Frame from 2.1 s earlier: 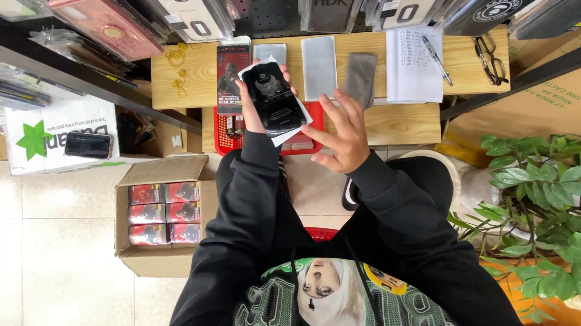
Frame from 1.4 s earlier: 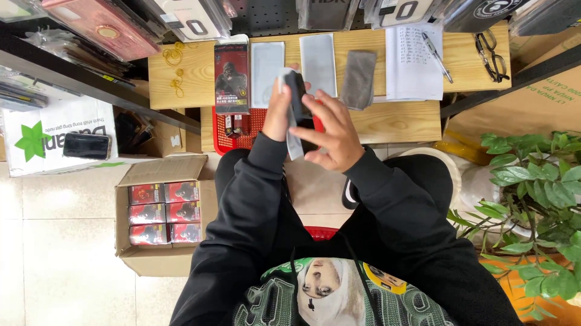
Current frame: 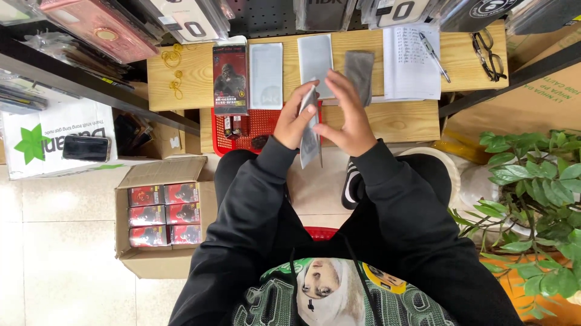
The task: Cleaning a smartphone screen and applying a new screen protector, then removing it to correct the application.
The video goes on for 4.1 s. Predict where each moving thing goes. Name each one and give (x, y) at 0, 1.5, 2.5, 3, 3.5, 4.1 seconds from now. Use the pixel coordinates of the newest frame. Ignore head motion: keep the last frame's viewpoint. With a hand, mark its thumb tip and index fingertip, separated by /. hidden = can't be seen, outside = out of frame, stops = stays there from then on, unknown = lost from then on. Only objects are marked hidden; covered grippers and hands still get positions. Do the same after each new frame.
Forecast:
black screen protector with eagle print: (315, 122) (325, 116) (351, 116) (357, 122) (351, 118) (325, 135)
white paper sleeve: (308, 127) (316, 116) (310, 121) (318, 131) (318, 146) (301, 159)
left hand: (313, 104)/(315, 81) (331, 133)/(315, 80) (314, 93)/(324, 85) (317, 98)/(335, 96) (321, 99)/(342, 104) (304, 106)/(342, 110)
right hand: (312, 125)/(325, 78) (341, 109)/(328, 82) (385, 80)/(345, 67) (393, 89)/(360, 72) (394, 87)/(368, 67) (360, 96)/(333, 80)

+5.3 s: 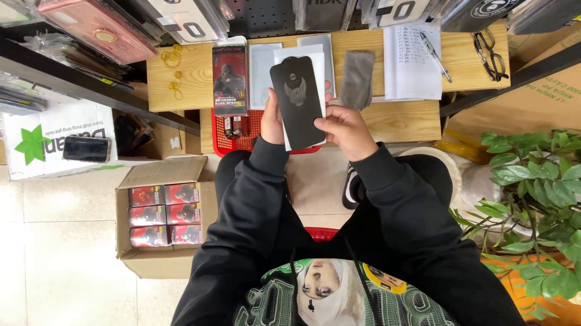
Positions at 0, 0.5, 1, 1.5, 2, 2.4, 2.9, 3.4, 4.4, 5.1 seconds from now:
black screen protector with eagle print: (298, 102) (298, 106) (296, 107) (301, 112) (300, 106) (313, 114) (323, 122) (320, 122) (313, 113) (325, 134)
white paper sleeve: (298, 91) (293, 95) (290, 97) (299, 102) (297, 99) (315, 70) (319, 85) (311, 88) (302, 79) (316, 114)
gray cleaning cloth: (357, 79) (357, 79) (357, 80) (348, 94) (349, 101) (335, 101) (334, 91) (337, 90) (334, 102) (338, 94)
left hand: (271, 85)/(313, 74) (268, 88)/(316, 81) (274, 97)/(314, 88) (277, 91)/(320, 90) (277, 88)/(316, 82) (287, 101)/(305, 92) (313, 105)/(325, 91) (306, 109)/(320, 94) (294, 96)/(313, 91) (320, 106)/(333, 97)
right hand: (316, 121)/(317, 119) (320, 125)/(318, 124) (362, 80)/(371, 72) (347, 92)/(354, 86) (366, 86)/(369, 81) (342, 89)/(356, 86) (345, 78)/(360, 82) (341, 82)/(356, 86) (333, 99)/(347, 100) (332, 91)/(348, 93)

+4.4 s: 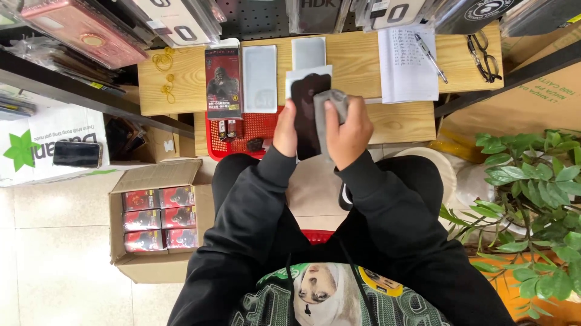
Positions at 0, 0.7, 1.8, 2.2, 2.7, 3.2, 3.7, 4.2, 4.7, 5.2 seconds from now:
black screen protector with eagle print: (308, 116) (321, 137) (307, 116) (312, 138) (301, 104) (281, 99) (315, 118) (314, 137) (290, 99) (274, 93)
white paper sleeve: (296, 81) (311, 116) (288, 112) (300, 127) (276, 93) (261, 96) (299, 110) (301, 128) (266, 84) (250, 87)
gray cleaning cloth: (329, 116) (330, 108) (351, 117) (323, 102) (312, 123) (301, 147) (344, 89) (329, 95) (304, 126) (298, 149)
left hand: (289, 99)/(308, 93) (315, 109)/(328, 99) (288, 96)/(321, 92) (298, 106)/(318, 100) (277, 99)/(309, 91) (255, 85)/(292, 75) (300, 99)/(324, 92) (300, 103)/(322, 97) (264, 90)/(298, 78) (243, 82)/(276, 64)
right hand: (328, 103)/(342, 103) (327, 95)/(343, 97) (350, 103)/(366, 107) (309, 111)/(304, 105) (301, 142)/(286, 139) (304, 159)/(289, 160) (349, 91)/(345, 82) (316, 114)/(309, 98) (299, 147)/(285, 141) (306, 151)/(296, 147)

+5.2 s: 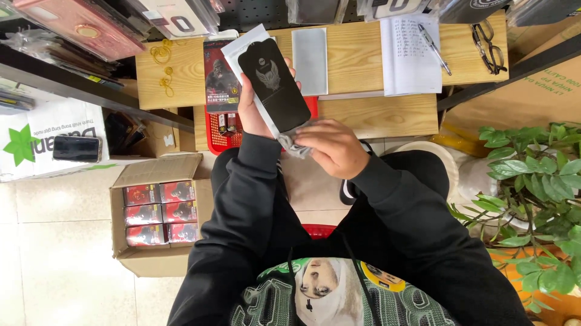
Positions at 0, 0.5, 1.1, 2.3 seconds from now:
black screen protector with eagle print: (274, 85) (320, 129) (316, 133) (270, 84)
white paper sleeve: (250, 80) (309, 118) (306, 122) (245, 73)
gray cleaning cloth: (298, 142) (330, 89) (332, 90) (311, 146)
left hand: (242, 74)/(276, 56) (310, 98)/(326, 87) (307, 98)/(323, 90) (237, 74)/(273, 53)
right hand: (306, 145)/(296, 140) (333, 96)/(323, 91) (323, 106)/(314, 96) (318, 133)/(313, 129)

